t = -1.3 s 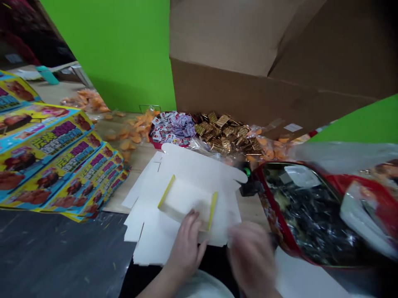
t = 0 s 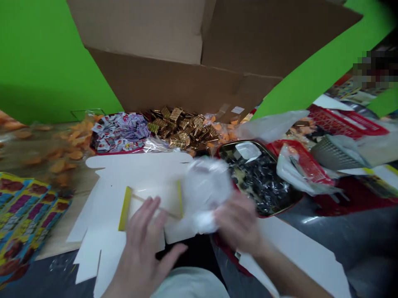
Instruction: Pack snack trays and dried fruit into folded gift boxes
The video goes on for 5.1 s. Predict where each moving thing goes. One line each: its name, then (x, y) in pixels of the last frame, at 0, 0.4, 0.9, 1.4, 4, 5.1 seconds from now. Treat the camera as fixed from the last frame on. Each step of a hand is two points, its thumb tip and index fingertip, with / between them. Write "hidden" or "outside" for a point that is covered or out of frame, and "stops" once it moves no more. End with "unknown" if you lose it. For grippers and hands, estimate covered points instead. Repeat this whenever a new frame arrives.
yellow and white folding gift box: (153, 205) (153, 205) (153, 205) (153, 205) hidden (162, 203)
small foil tray: (206, 195) (146, 204) (143, 208) (144, 208) (148, 208) (148, 208)
wrapped round black piece: hidden hidden (228, 176) (173, 204) (176, 207) (176, 207)
purple and white sauce sachets: hidden hidden hidden hidden (134, 148) (146, 209)
left hand: (174, 235)/(171, 209) (144, 228)/(156, 225) (148, 239)/(151, 217) (150, 240)/(154, 216) (137, 146)/(131, 144) (150, 227)/(152, 205)
right hand: (228, 211)/(223, 208) (238, 178)/(240, 178) (226, 181)/(229, 170) (180, 212)/(175, 206) unknown

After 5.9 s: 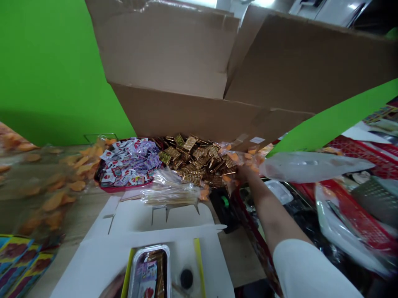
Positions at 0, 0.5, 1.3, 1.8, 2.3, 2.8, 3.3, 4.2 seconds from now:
small foil tray: (150, 276) (150, 276) (150, 276) (150, 276) (150, 276) (150, 276) (150, 276) (157, 292)
gold snack packet: (158, 275) (158, 275) (158, 275) (158, 275) (158, 275) (158, 275) (158, 286) outside
orange snack in clear wrapper: hidden outside (187, 257) (187, 257) (187, 257) (187, 257) (186, 264) (189, 269)
orange snack in clear wrapper: hidden hidden hidden hidden (59, 204) outside (154, 297) (155, 294)

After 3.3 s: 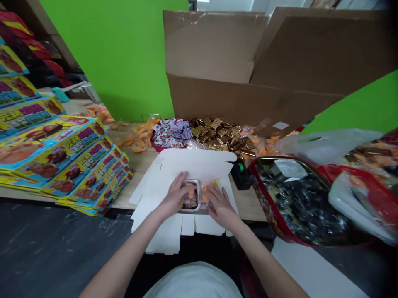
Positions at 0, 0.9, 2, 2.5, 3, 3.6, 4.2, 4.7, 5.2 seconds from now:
yellow and white folding gift box: (199, 194) (199, 194) (191, 189) (193, 189) (193, 191) (195, 190) (198, 189) (195, 188) (193, 188)
left hand: (181, 193)/(193, 188) (177, 190)/(180, 178) (178, 190)/(176, 180) (166, 175)/(166, 174) (170, 201)/(173, 183) (188, 202)/(193, 178) (186, 194)/(198, 182) (189, 197)/(192, 184) (184, 199)/(190, 196)
right hand: (213, 204)/(205, 192) (219, 188)/(215, 178) (215, 166)/(212, 173) (215, 193)/(213, 178) (213, 195)/(213, 169) (211, 194)/(202, 183) (248, 168)/(246, 172) (250, 183)/(251, 190) (197, 198)/(200, 180)

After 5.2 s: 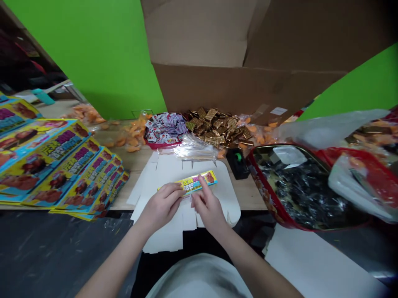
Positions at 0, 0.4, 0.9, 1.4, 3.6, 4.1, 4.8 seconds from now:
yellow and white folding gift box: (190, 185) (194, 184) (190, 186) outside (31, 126) stops
yellow and white folding gift box: hidden hidden hidden hidden (195, 199) (203, 193) (205, 194)
left hand: (180, 198)/(186, 194) (181, 193)/(189, 188) (179, 195)/(176, 178) outside (163, 166)/(167, 171) (178, 175)/(175, 175) (174, 176)/(173, 170)
right hand: (194, 196)/(196, 177) (194, 193)/(197, 177) (217, 219)/(218, 201) (211, 220)/(204, 215) unknown

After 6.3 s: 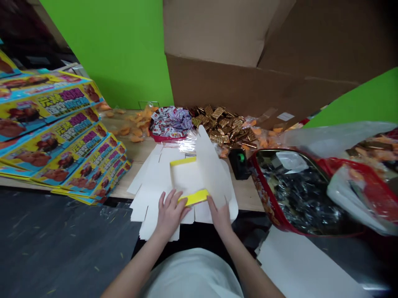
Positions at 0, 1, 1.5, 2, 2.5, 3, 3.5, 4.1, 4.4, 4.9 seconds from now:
yellow and white folding gift box: (192, 179) (182, 188) (181, 191) (188, 188) (182, 190) (189, 186) stops
wrapped wooden sticks: hidden hidden hidden hidden (186, 181) (201, 176) stops
small foil tray: hidden hidden hidden hidden hidden (294, 160) (196, 190) (177, 190) (177, 192) (180, 195)
left hand: (187, 206)/(186, 201) (187, 225)/(193, 216) (185, 222)/(198, 207) (199, 216)/(193, 196) (198, 220)/(198, 200) (200, 210)/(205, 199) (197, 207)/(207, 205) (186, 212)/(185, 201) (183, 212)/(186, 198) (146, 146)/(146, 146)
right hand: (210, 201)/(210, 202) (206, 221)/(195, 214) (212, 146)/(211, 145) (230, 202)/(235, 186) (249, 173)/(242, 173) (296, 163)/(294, 165) (277, 184)/(281, 186) (200, 199)/(197, 193) (240, 149)/(236, 149) (224, 133)/(224, 134)

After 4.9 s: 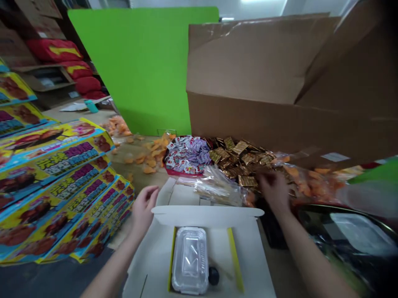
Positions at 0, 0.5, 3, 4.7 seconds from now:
gold snack packet: (261, 171) hidden (195, 250) (195, 250)
purple and white sauce sachets: hidden hidden (203, 263) (192, 269)
orange snack in clear wrapper: hidden hidden (345, 216) (219, 263)
left hand: (156, 192)/(156, 189) (179, 162)/(178, 160) (192, 285)/(200, 256) (134, 172)/(136, 166)

